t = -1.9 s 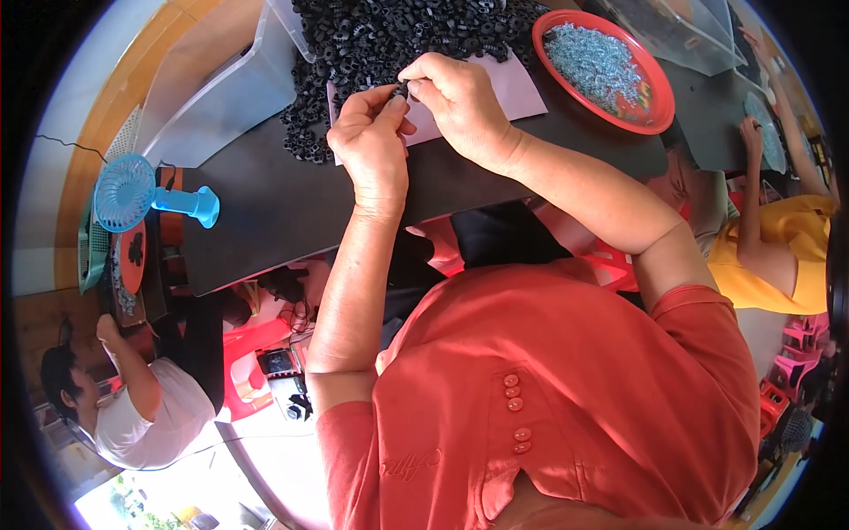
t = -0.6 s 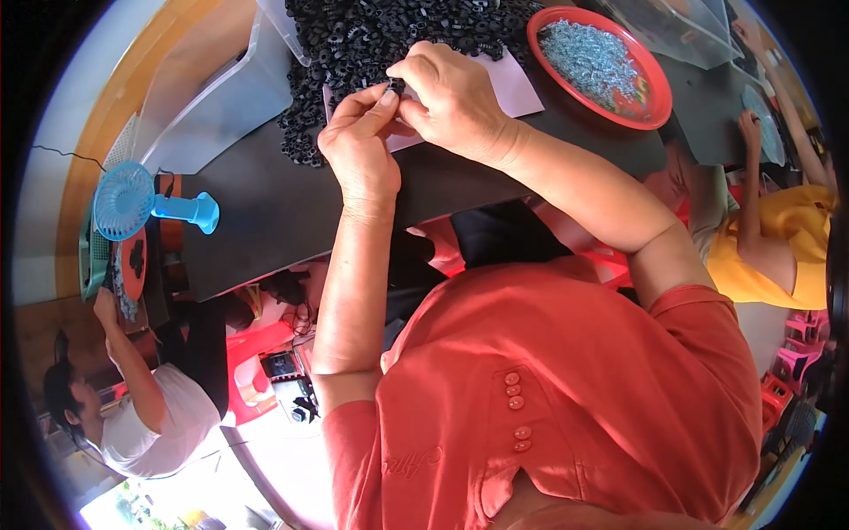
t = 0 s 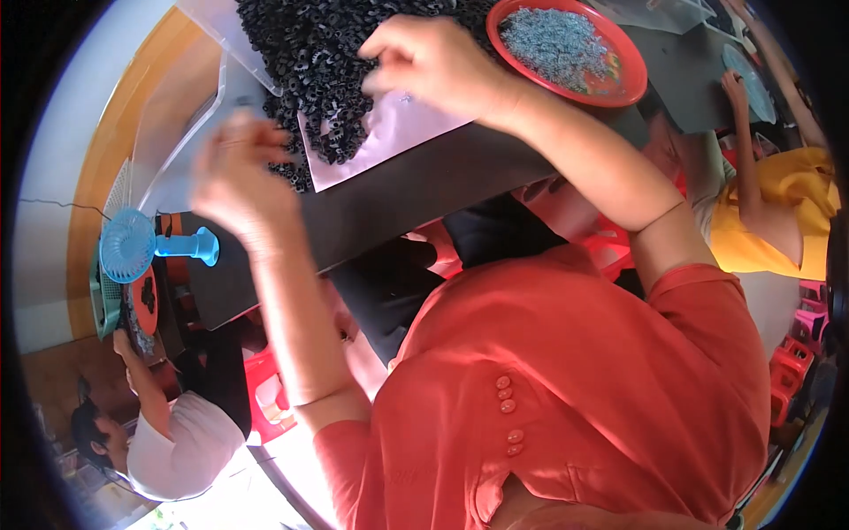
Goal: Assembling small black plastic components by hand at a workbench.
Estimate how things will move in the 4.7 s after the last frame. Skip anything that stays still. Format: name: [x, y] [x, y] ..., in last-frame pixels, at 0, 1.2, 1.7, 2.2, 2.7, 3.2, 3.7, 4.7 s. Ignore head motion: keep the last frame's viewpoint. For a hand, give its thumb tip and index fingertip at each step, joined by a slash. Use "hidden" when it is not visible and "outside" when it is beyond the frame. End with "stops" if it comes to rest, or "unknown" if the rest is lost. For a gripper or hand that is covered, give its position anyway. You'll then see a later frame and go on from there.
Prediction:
left hand: [247, 110]/[254, 115] [401, 97]/[395, 96] [407, 97]/[394, 86] [408, 109]/[397, 99] [269, 172]/[265, 164] [272, 156]/[268, 147] [272, 156]/[265, 153] [365, 140]/[367, 134]
right hand: [374, 83]/[372, 56] [416, 72]/[418, 73] [402, 88]/[415, 92] [400, 73]/[403, 75] [368, 115]/[375, 114] [375, 109]/[381, 108] [375, 107]/[382, 106] [369, 119]/[375, 117]

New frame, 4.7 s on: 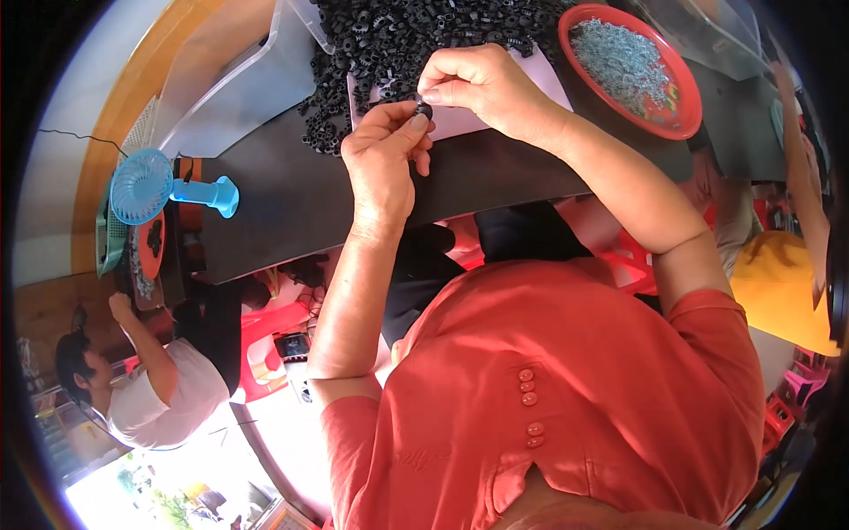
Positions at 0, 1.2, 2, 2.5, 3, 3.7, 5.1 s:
small black plastic clip: [423, 110] [403, 131] [358, 93] [384, 73] [396, 84] [416, 94] [421, 98]
left hand: [418, 114]/[420, 108] [407, 138]/[401, 133] [351, 101]/[356, 95] [376, 78]/[384, 76] [389, 89]/[394, 84] [411, 99]/[414, 93] [420, 104]/[419, 98]
right hand: [428, 94]/[433, 93] [347, 80]/[343, 77] [401, 143]/[397, 136] [415, 138]/[412, 131] [418, 150]/[413, 142] [424, 82]/[415, 81] [431, 88]/[423, 81]

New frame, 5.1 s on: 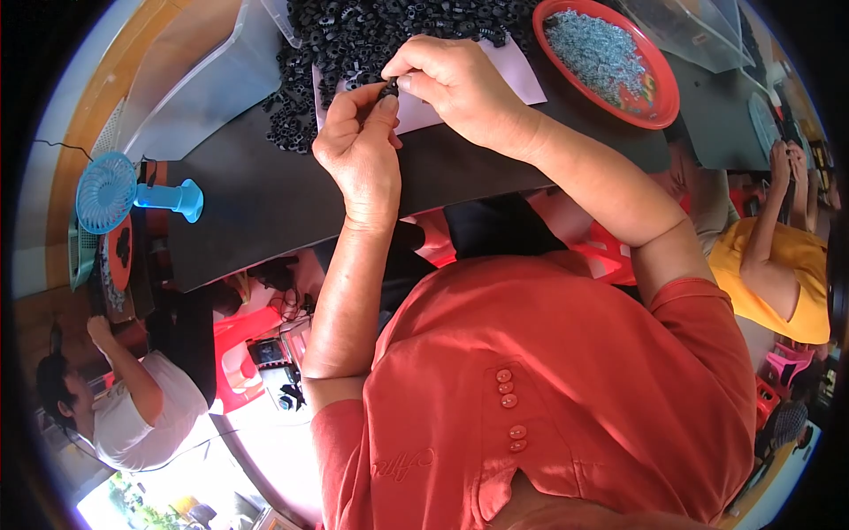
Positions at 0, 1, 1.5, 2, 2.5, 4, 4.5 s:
small black plastic clip: [390, 90] [386, 81] [389, 92] [190, 29] hidden hidden hidden
left hand: [389, 96]/[388, 89] [385, 94]/[384, 87] [391, 97]/[396, 95] [191, 42]/[189, 38] [440, 72]/[437, 63] [320, 121]/[312, 113] [362, 92]/[348, 85]
right hand: [401, 79]/[393, 72] [400, 86]/[384, 62] [399, 111]/[410, 97] [435, 8]/[439, 2] [468, 20]/[470, 21] [431, 79]/[436, 83] [431, 75]/[434, 80]

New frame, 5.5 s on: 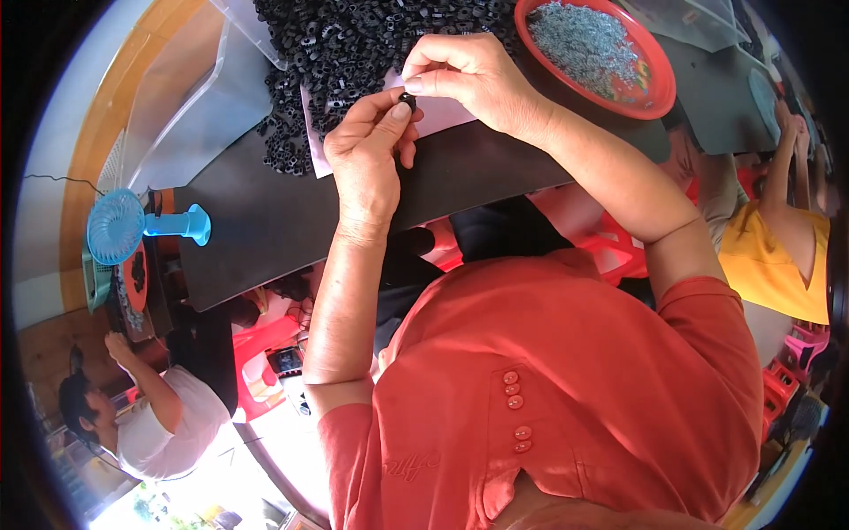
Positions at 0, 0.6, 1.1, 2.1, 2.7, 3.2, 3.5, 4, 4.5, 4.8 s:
small black plastic clip: [407, 101] [412, 140] [410, 159] [402, 157] [369, 114] [382, 90] [381, 92] [385, 99] [389, 99] [383, 101]
small silver nail: [405, 90] hidden hidden hidden [374, 103] [382, 81] [383, 83] [385, 88] [389, 90] hidden
left hand: [402, 104]/[409, 93] [406, 147]/[410, 139] [403, 162]/[408, 151] [399, 163]/[401, 150] [363, 118]/[369, 112] [375, 91]/[380, 87] [377, 96]/[379, 90] [381, 99]/[382, 94] [386, 99]/[385, 96] [381, 102]/[381, 101]
right hand: [412, 84]/[417, 82] [405, 94]/[412, 90] [380, 109]/[377, 104] [405, 104]/[401, 100] [381, 96]/[384, 96] [390, 74]/[393, 76] [390, 78]/[398, 79] [393, 85]/[396, 81] [399, 87]/[397, 82] [391, 100]/[395, 91]

